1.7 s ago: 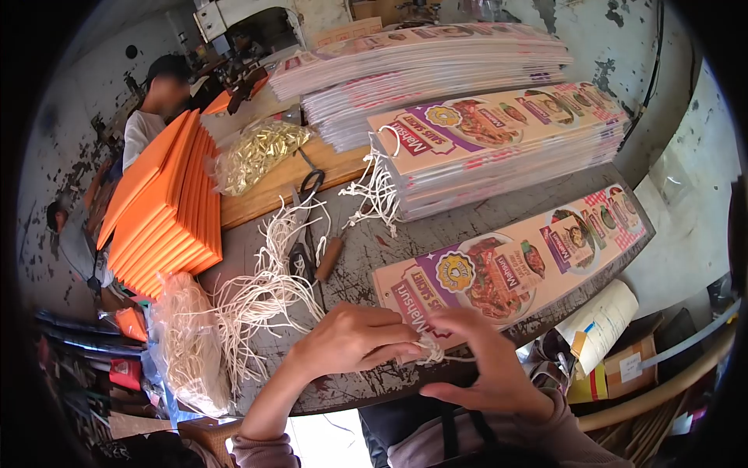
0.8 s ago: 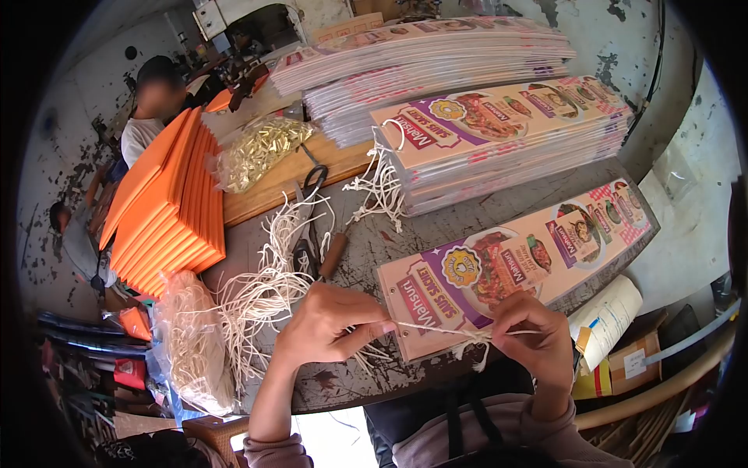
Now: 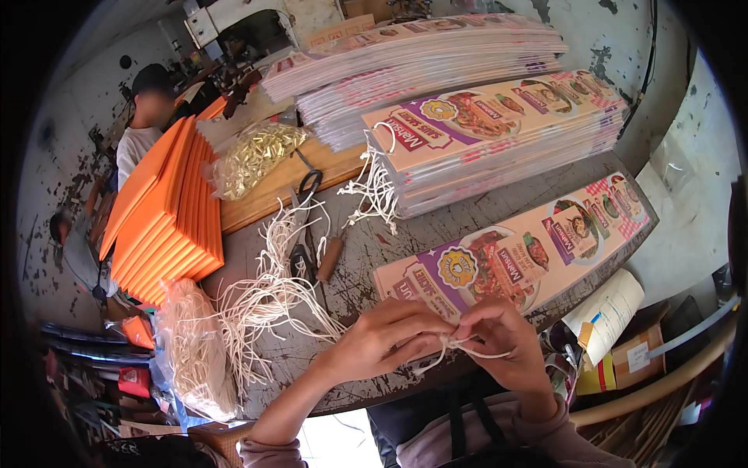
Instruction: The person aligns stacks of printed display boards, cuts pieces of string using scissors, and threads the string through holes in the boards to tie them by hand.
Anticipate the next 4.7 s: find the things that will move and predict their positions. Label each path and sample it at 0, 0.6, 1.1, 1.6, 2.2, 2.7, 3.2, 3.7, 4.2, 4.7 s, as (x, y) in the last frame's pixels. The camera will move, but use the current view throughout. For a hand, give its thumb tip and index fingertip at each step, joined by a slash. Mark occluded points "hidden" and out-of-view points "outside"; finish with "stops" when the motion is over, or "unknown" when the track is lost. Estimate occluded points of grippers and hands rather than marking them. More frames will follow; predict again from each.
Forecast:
single white string: (449, 343) (447, 345) (447, 348) (419, 326) (432, 330) (430, 325) (429, 324) (432, 337) (439, 341) (443, 346)
left hand: (431, 348)/(449, 323) (420, 355)/(424, 348) (433, 352)/(436, 337) (406, 315)/(406, 299) (424, 336)/(427, 288) (416, 333)/(406, 278) (408, 325)/(391, 284) (425, 342)/(408, 308) (419, 339)/(431, 332) (415, 338)/(419, 329)
right hand: (466, 346)/(465, 322) (462, 346)/(468, 341) (455, 345)/(459, 345) (447, 342)/(439, 320) (445, 336)/(450, 323) (446, 341)/(451, 324) (459, 332)/(460, 324) (444, 345)/(445, 328) (446, 352)/(454, 338) (458, 353)/(457, 344)

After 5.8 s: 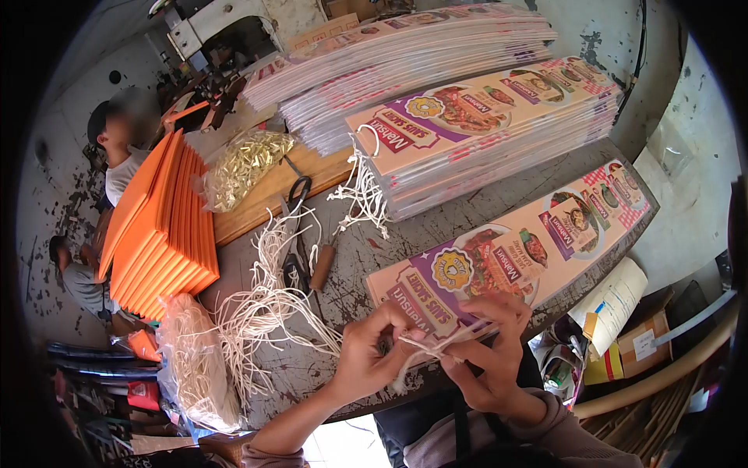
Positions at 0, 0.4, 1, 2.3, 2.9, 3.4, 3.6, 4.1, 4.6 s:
single white string: (435, 349) (433, 341) (441, 342) (429, 336) (437, 338) (432, 330) stops
left hand: (419, 338)/(403, 343) (412, 327)/(403, 320) (425, 342)/(438, 327) (415, 338)/(419, 334) (420, 334)/(427, 333) (415, 324)/(417, 309) (397, 309)/(369, 275) (417, 342)/(417, 302) (414, 331)/(416, 295)
right hand: (446, 359)/(449, 353) (455, 350)/(458, 343) (457, 339)/(456, 344) (465, 323)/(473, 315) (438, 353)/(446, 348) (436, 346)/(438, 334) (438, 344)/(440, 330) (431, 346)/(432, 323) (429, 333)/(429, 315)

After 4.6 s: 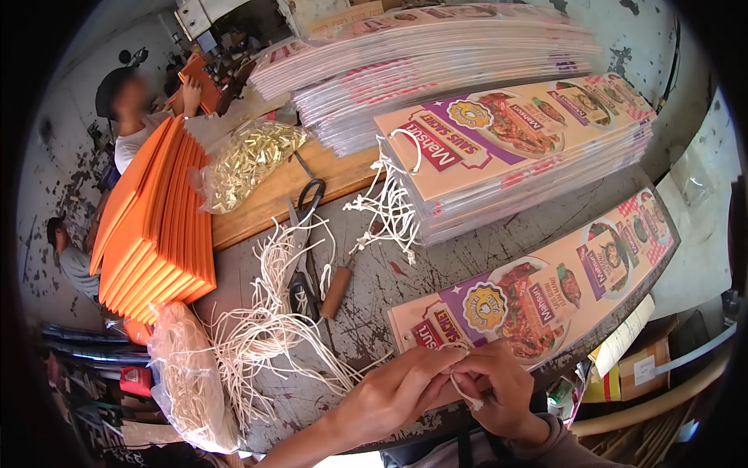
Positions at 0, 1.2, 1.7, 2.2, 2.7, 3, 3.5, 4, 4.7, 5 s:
single white string: (458, 381) (455, 366) (455, 366) (454, 415) (450, 413) (455, 405) (456, 364) (454, 401) (455, 374) (475, 365)
left hand: (441, 379)/(453, 349) (437, 387)/(440, 379) (437, 404)/(450, 390) (429, 400)/(442, 384) (436, 395)/(443, 383) (444, 390)/(449, 376) (439, 393)/(455, 381) (439, 395)/(455, 387) (445, 425)/(441, 414) (417, 380)/(383, 375)
right hand: (456, 378)/(461, 365) (460, 388)/(470, 382) (451, 389)/(459, 379) (450, 386)/(457, 378) (444, 387)/(456, 373) (452, 386)/(465, 372) (449, 386)/(461, 371) (477, 383)/(492, 374) (466, 377)/(475, 370) (490, 361)/(499, 353)

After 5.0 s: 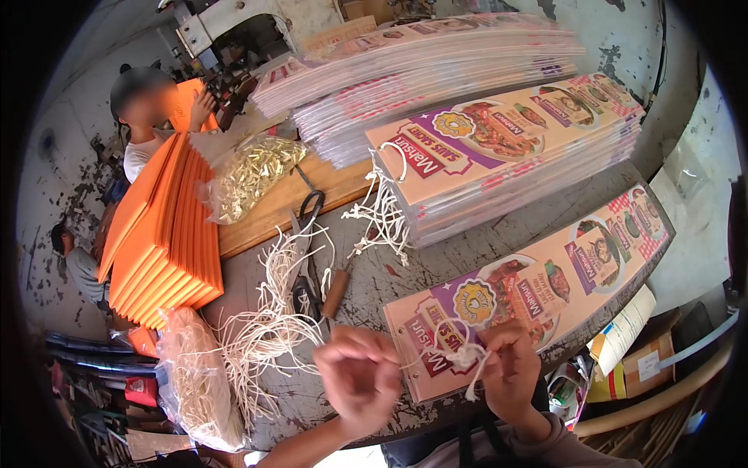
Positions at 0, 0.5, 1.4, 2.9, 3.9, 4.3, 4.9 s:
single white string: (463, 355) (453, 368) (443, 365) (452, 368) (453, 365) (470, 401) (479, 373)
left hand: (407, 368)/(374, 360) (440, 376)/(441, 344) (408, 348)/(409, 352) (419, 380)/(440, 365) (354, 349)/(353, 342) (449, 415)/(456, 398) (296, 327)/(301, 334)
right hand: (480, 354)/(487, 346) (472, 379)/(476, 371) (499, 379)/(491, 375) (472, 362)/(481, 360) (588, 322)/(580, 337) (477, 406)/(488, 398) (618, 299)/(607, 314)

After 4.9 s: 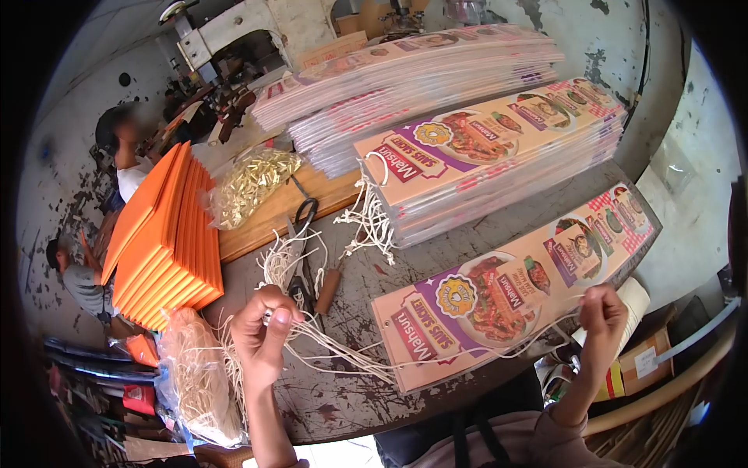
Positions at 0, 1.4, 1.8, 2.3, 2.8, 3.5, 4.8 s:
single white string: (456, 355) (466, 351) (479, 410) (517, 349) (553, 351) (442, 399) (367, 329)
left hand: (290, 310)/(294, 318) (467, 425)/(454, 418) (442, 403)/(427, 410) (400, 365)/(387, 375) (351, 322)/(346, 326) (429, 394)/(448, 371) (297, 307)/(313, 316)
right hand: (595, 288)/(587, 303) (471, 423)/(485, 415) (521, 426)/(532, 417) (681, 297)/(677, 291) (688, 299)/(679, 312) (459, 408)/(470, 386) (521, 349)/(522, 342)

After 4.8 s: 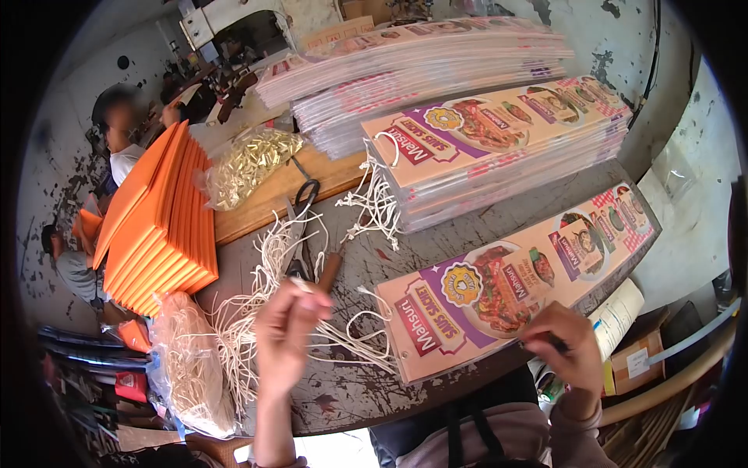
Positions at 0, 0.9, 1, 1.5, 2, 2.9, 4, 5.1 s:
single white string: (374, 316) (352, 321) (351, 321) (336, 311) (409, 289) (401, 323) (417, 311) (412, 361)
black-handled scissors: (299, 213) (299, 213) (299, 213) (299, 213) (299, 213) (298, 229) (553, 232) (522, 341)
left hand: (301, 291)/(317, 302) (351, 297)/(350, 277) (353, 297)/(350, 278) (254, 269)/(264, 263) (262, 269)/(268, 264) (329, 287)/(333, 290) (340, 289)/(343, 285) (294, 326)/(296, 323)
right hand: (528, 341)/(530, 333) (369, 297)/(380, 290) (367, 300)/(377, 292) (377, 353)/(361, 332) (512, 292)/(498, 273) (312, 216)/(306, 208) (611, 165)/(619, 177) (535, 381)/(542, 333)

